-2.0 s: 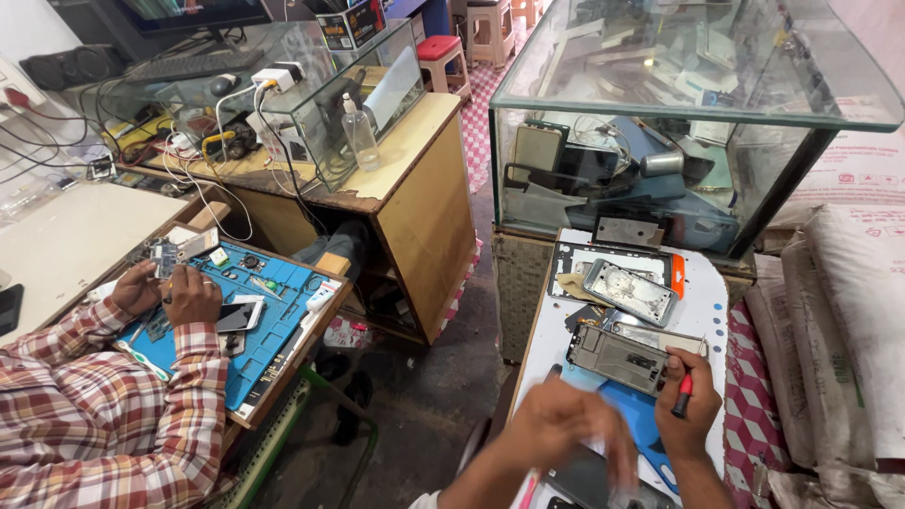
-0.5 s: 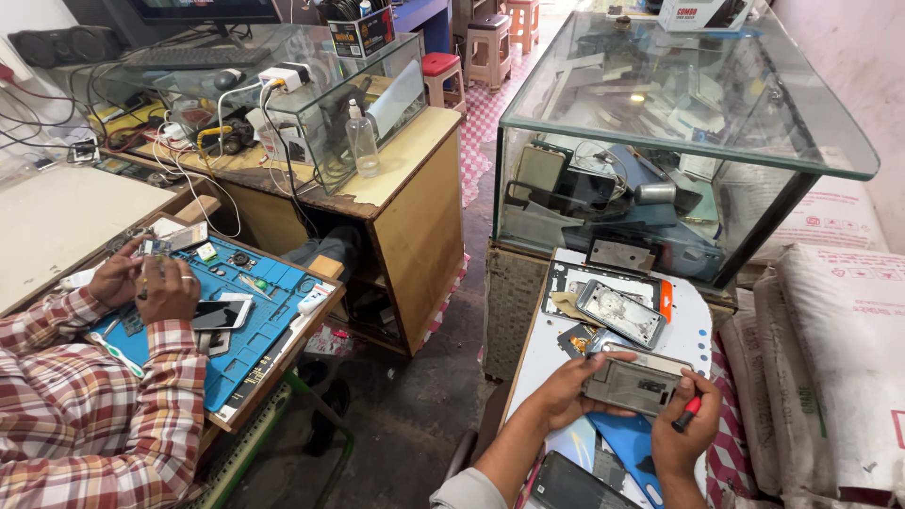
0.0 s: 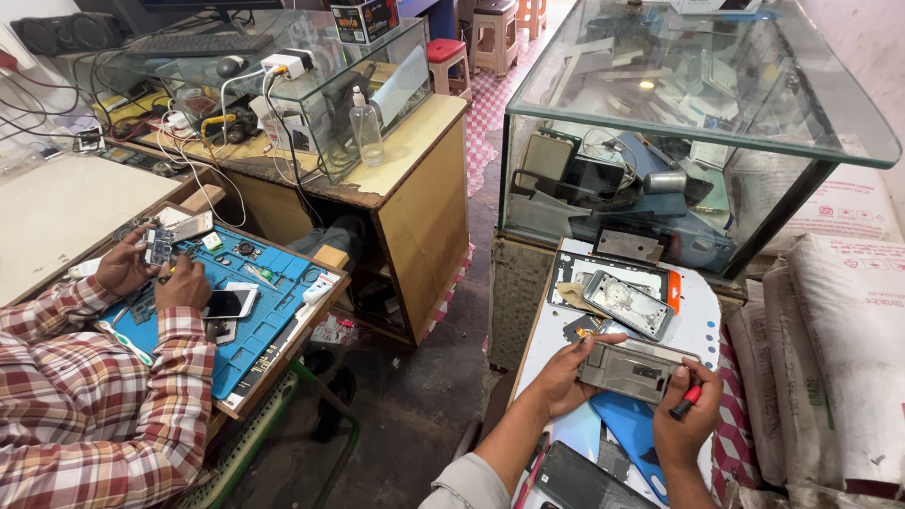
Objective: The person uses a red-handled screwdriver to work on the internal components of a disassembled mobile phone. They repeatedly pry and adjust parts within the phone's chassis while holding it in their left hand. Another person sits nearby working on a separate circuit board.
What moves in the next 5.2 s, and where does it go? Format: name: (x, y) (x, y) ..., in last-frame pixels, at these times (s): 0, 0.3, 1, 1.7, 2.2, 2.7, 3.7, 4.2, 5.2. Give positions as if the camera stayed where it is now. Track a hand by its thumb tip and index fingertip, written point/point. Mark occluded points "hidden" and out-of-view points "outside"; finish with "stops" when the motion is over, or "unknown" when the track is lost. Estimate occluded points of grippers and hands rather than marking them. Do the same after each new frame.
gray phone chassis: (626, 372) (625, 371) (624, 362) (616, 353) (622, 355) (616, 352) stops
red-handled screwdriver: (689, 399) (687, 399) (682, 398) (703, 405) (653, 396) (647, 391) (658, 391) (648, 396) (645, 393)
left hand: (590, 334)/(623, 338) (585, 333)/(619, 336) (593, 346)/(627, 334) (569, 327)/(597, 313) (579, 332)/(597, 315) (583, 337)/(600, 321) (587, 338)/(601, 319) stops
right hand: (679, 368)/(685, 364) (675, 369)/(684, 364) (666, 369)/(672, 362) (699, 391)/(702, 361) (640, 378)/(645, 361) (630, 377)/(639, 357) (638, 375)/(644, 357) (632, 380)/(636, 362) (628, 381)/(632, 360)

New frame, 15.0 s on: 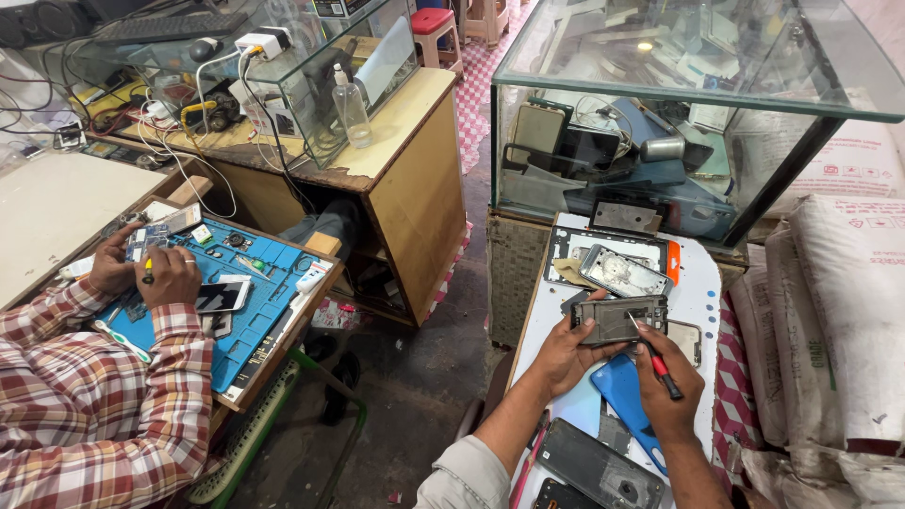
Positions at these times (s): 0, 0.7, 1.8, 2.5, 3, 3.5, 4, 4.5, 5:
left hand: (592, 317)/(602, 292) (594, 318)/(601, 293) (592, 320)/(610, 304) (590, 318)/(611, 314) stops

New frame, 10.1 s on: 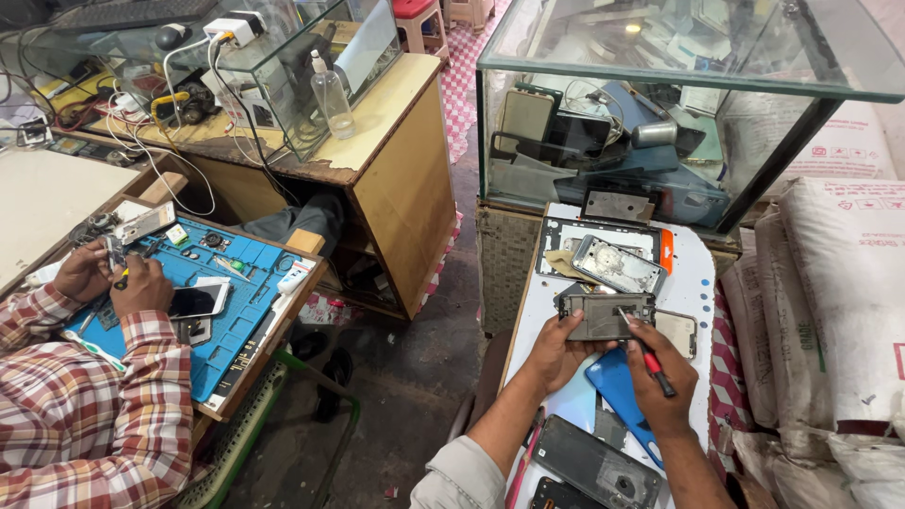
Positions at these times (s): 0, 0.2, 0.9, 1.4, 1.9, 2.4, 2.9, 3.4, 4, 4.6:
red-handled screwdriver: (648, 358) (650, 357) (656, 355) (641, 357) (640, 363) (648, 356) (656, 359) (660, 363) stops
left hand: (578, 309)/(603, 307) (577, 308)/(603, 308) (575, 307)/(601, 305) (580, 312)/(602, 311) (578, 319)/(595, 315) (587, 319)/(599, 314) (598, 322)/(612, 319) (604, 327)/(615, 322) (602, 328)/(613, 326) (594, 323)/(609, 321)

